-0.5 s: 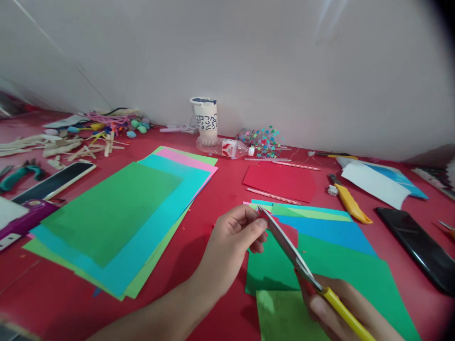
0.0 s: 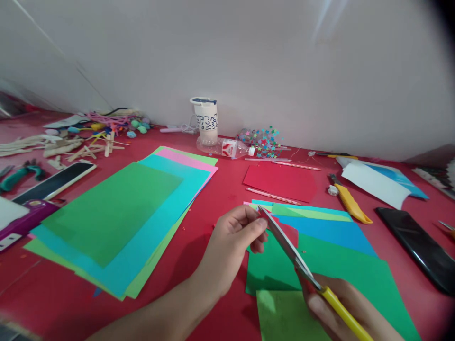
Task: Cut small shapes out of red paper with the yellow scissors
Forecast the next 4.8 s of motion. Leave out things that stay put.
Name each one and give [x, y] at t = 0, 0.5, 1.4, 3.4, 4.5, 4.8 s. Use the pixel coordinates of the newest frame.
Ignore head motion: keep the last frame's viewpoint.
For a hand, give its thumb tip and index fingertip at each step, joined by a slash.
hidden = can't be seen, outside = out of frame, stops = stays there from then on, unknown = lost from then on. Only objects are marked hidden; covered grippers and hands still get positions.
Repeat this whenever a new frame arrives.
yellow-handled scissors: hidden hidden [321, 253] [316, 253] [330, 255] [347, 250]
small red paper shape: [260, 215] [268, 219] [203, 232] stops
red paper strip: hidden hidden [271, 222] hidden [305, 283] [311, 260]
left hand: [267, 220]/[265, 231] [269, 222]/[267, 232] [228, 199]/[227, 208] unknown

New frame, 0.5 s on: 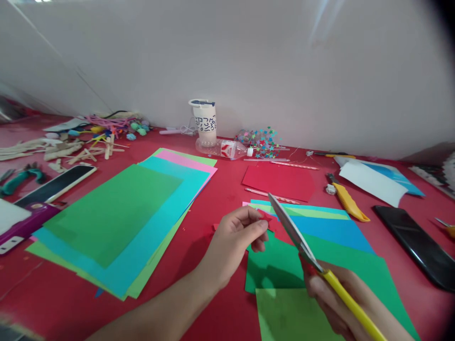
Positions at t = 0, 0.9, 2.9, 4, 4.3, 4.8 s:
yellow-handled scissors: hidden [318, 251] [314, 252] [328, 253] [343, 248] [335, 259]
small red paper shape: [266, 218] [203, 232] stops
red paper strip: hidden [269, 222] hidden [302, 280] [309, 258] [286, 217]
left hand: [267, 221]/[265, 231] [228, 200]/[226, 208] unknown

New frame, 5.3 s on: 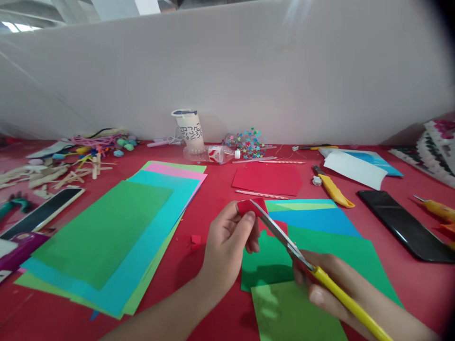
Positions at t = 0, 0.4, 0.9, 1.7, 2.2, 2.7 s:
right hand: [306, 291]/[307, 296] [304, 283]/[310, 300] [302, 279]/[315, 297] [297, 277]/[309, 299] [293, 280]/[305, 294] [300, 277]/[316, 294]

